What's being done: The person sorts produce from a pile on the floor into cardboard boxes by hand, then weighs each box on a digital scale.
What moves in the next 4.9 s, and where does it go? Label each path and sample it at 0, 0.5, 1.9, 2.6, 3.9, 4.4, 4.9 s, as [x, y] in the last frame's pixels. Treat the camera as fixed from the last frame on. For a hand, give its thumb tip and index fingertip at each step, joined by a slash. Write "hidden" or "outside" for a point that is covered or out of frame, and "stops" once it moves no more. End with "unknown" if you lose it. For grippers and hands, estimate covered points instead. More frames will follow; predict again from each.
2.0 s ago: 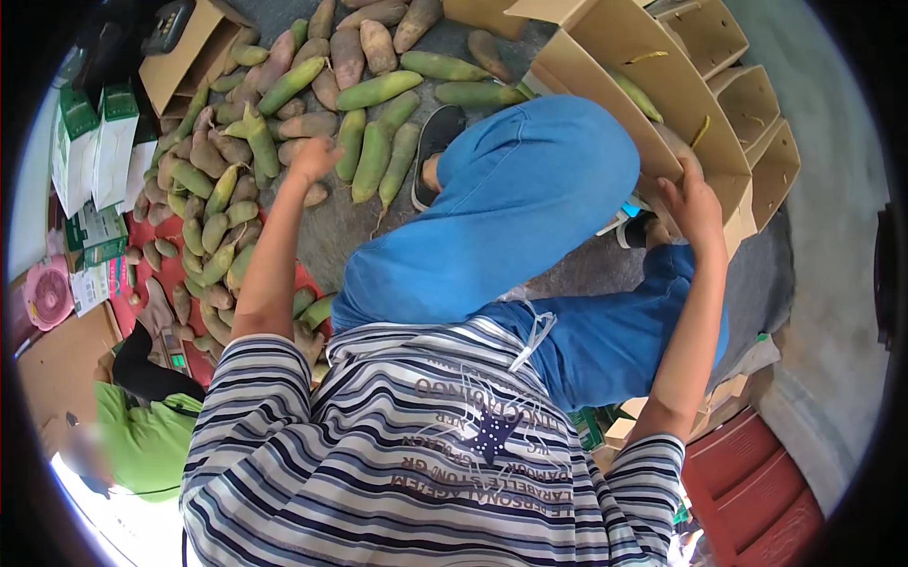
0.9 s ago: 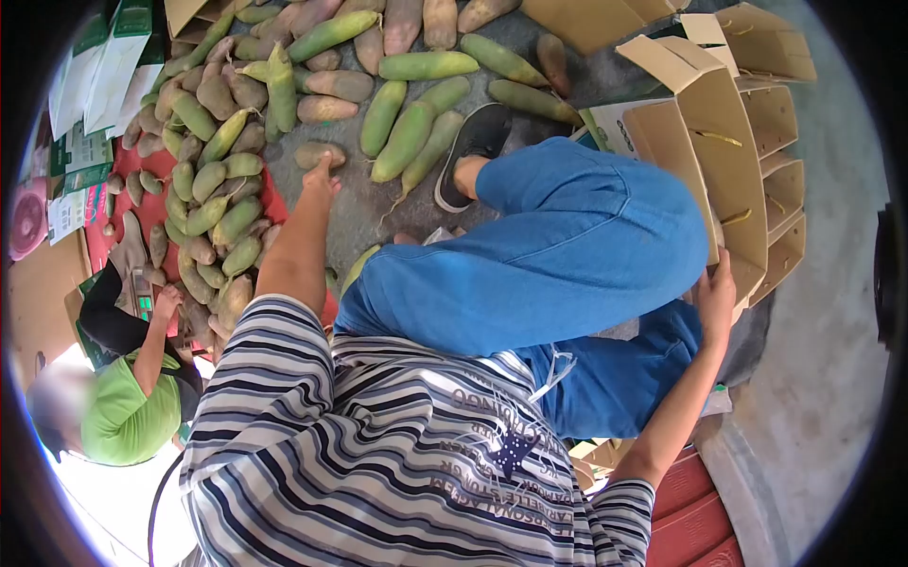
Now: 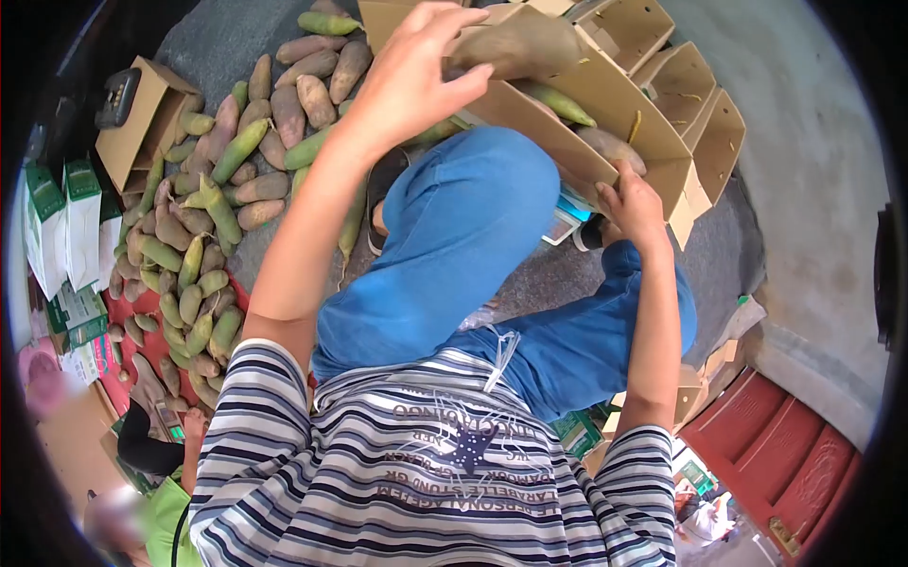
cardboard box with yellow handles: [596, 113] [634, 159] [567, 94] [568, 90] [593, 130] [592, 141] [598, 137]
left hand: [487, 52]/[485, 5] [707, 109]/[738, 92] [560, 160]/[564, 145] [559, 165]/[565, 150] [567, 143]/[565, 136] stops
right hand: [603, 187]/[614, 167] [600, 185]/[613, 168] [598, 186]/[606, 163] [597, 185]/[604, 164] [630, 195]/[642, 169] [664, 427]/[669, 430] [653, 409]/[660, 412]

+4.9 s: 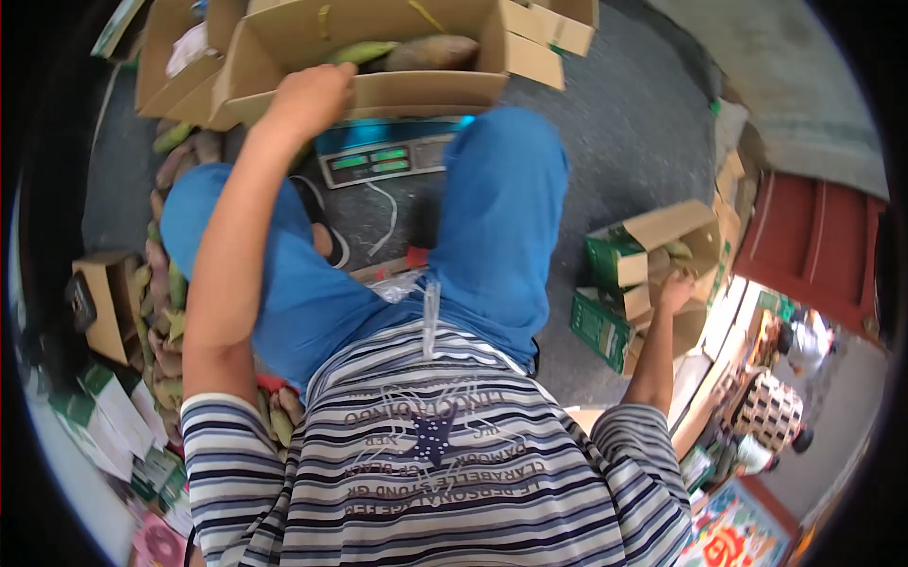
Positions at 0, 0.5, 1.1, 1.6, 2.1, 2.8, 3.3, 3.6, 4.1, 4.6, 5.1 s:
cardboard box with yellow handles: [372, 57] [374, 68] [384, 62] [383, 61] [387, 56] [394, 52] [368, 71] [375, 59] [373, 62] [566, 86] [666, 221]
green cardboard box of radishes: [617, 329] [628, 332] [636, 331] [626, 353] [639, 356] [610, 341] stops
green cardboard box of radishes: [653, 255] [653, 255] [653, 255] [653, 255] [653, 255] [651, 279] [638, 294] [638, 281] stops
left hand: [341, 92]/[338, 80] [343, 91]/[342, 78] [340, 87]/[343, 70] [336, 87]/[341, 66] [336, 83]/[339, 64] [340, 84]/[348, 69] [344, 95]/[346, 78] [305, 29]/[292, 11] [250, 52]/[236, 51] [476, 23]/[457, 21] [623, 237]/[613, 230]
right hand: [674, 267]/[684, 266] [678, 297]/[681, 298] [635, 361]/[626, 366] [620, 383]/[612, 391] [680, 347]/[676, 353] [634, 317]/[617, 327] [639, 335]/[628, 343] [663, 252]/[658, 263] [496, 48]/[507, 67] [669, 130]/[669, 135] [728, 215]/[731, 222]

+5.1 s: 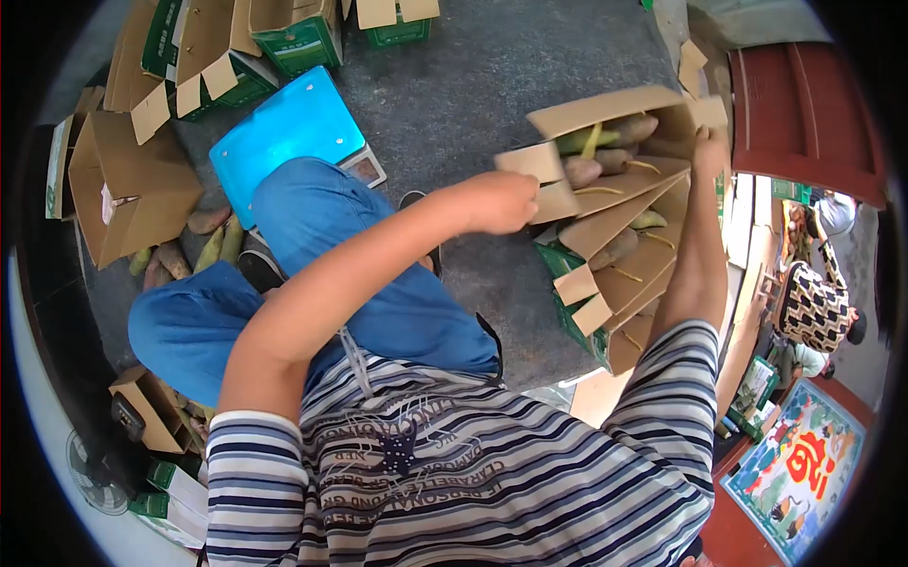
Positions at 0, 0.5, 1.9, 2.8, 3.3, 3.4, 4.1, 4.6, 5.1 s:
open cardboard box: [397, 17] [397, 17] [417, 91] [180, 156] [170, 201] [176, 172] [191, 191] [192, 179] [187, 168]
left hand: [530, 209]/[520, 202] [182, 173]/[181, 155] [204, 224]/[192, 211] [217, 252]/[208, 244] [198, 256]/[201, 240] [154, 267]/[143, 243] [250, 444]/[236, 462] [263, 462]/[258, 469] [269, 458]/[260, 454]
right hand: [691, 118]/[698, 123] [439, 16]/[445, 11] [429, 141]/[446, 113] [239, 157]/[233, 140] [251, 171]/[247, 161] [253, 167]/[249, 157] [240, 193]/[234, 184] [244, 185]/[240, 175] [250, 183]/[242, 174]

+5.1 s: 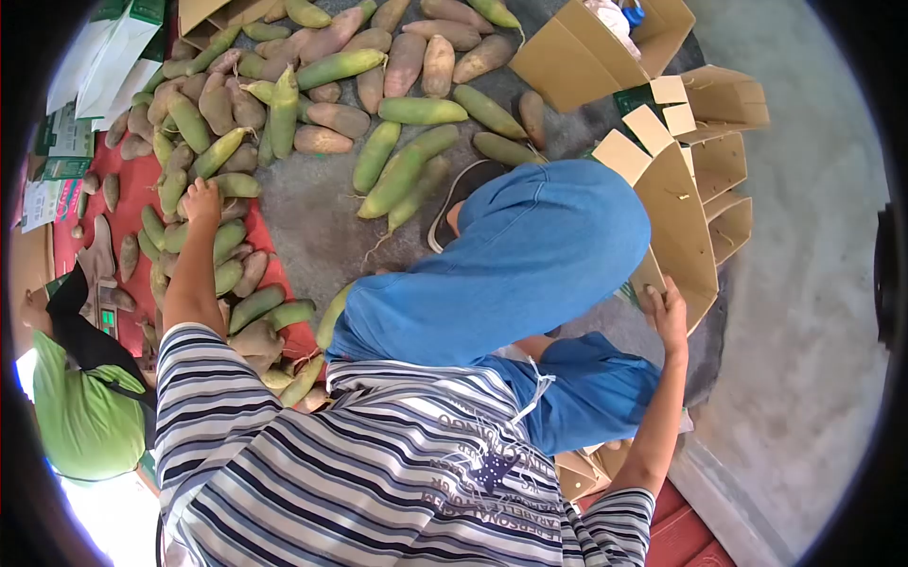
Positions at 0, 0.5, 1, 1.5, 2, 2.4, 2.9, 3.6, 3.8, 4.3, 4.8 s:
open cardboard box: [674, 227] [672, 229] [670, 229] [688, 269] [672, 224] [672, 220] [673, 217] [670, 230] [670, 234] [682, 250] [670, 227]
short green radish: [199, 196] [250, 199] [374, 136] [706, 207] hidden hidden hidden hidden hidden hidden hidden
slender green radish: [237, 184] [237, 184] [237, 184] [237, 184] [237, 184] [237, 184] [239, 180] [283, 159] [338, 143] [690, 197] hidden
left hand: [209, 200]/[210, 181] [261, 216]/[255, 182] [360, 133]/[333, 104] [706, 225]/[710, 187] [387, 130]/[382, 119] [221, 187]/[204, 194] [205, 181]/[195, 195] [291, 146]/[270, 144] [293, 122]/[283, 129] [671, 154]/[656, 108] [302, 104]/[279, 93]

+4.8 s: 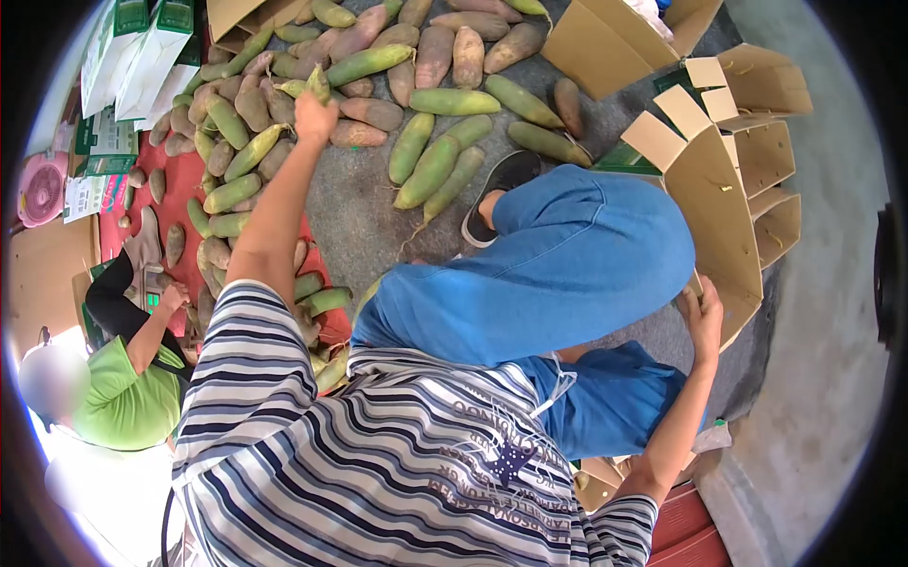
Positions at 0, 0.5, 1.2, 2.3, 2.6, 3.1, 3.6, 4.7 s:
pointed green radish: [318, 94] [334, 111] [343, 148] hidden hidden hidden hidden hidden
pinkish radish: [357, 135] [357, 135] hidden [382, 187] [375, 176] stops
stubby brown radish: [295, 325] [295, 325] [295, 325] [295, 325] [295, 325] [295, 327] [380, 204] hidden
left hand: [333, 100]/[310, 91] [340, 113]/[320, 90] [382, 157]/[373, 134] [406, 177]/[399, 168] [304, 267]/[305, 261] [316, 336]/[304, 304] [392, 218]/[377, 187] [379, 196]/[347, 182]

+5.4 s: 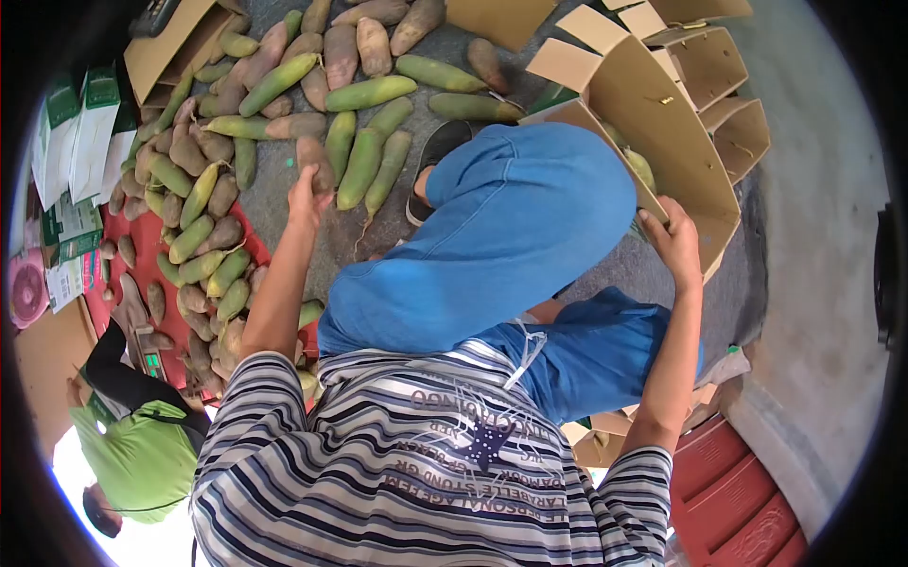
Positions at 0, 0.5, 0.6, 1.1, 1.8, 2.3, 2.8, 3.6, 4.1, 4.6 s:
open cardboard box: [660, 142] [666, 146] [663, 143] [656, 141] [660, 144] [674, 149] [655, 141] [657, 141] [684, 178] [662, 156]
pinkish radish: [314, 166] [644, 107] [586, 94] stops
large green radish: [359, 167] [360, 166] [360, 166] [361, 164] [380, 105] [659, 141] [635, 133] stops
green radish: [339, 146] [339, 146] [339, 146] [339, 146] [339, 146] [339, 146] [339, 147] [350, 142] [654, 116] [648, 160]
left hand: [315, 164]/[318, 171] [555, 67]/[544, 33] [485, 75]/[475, 56] [357, 193]/[333, 174] [410, 132]/[386, 107] [647, 106]/[659, 55] [347, 178]/[328, 167] [352, 155]/[351, 172] [601, 122]/[604, 38] [399, 185]/[395, 171]

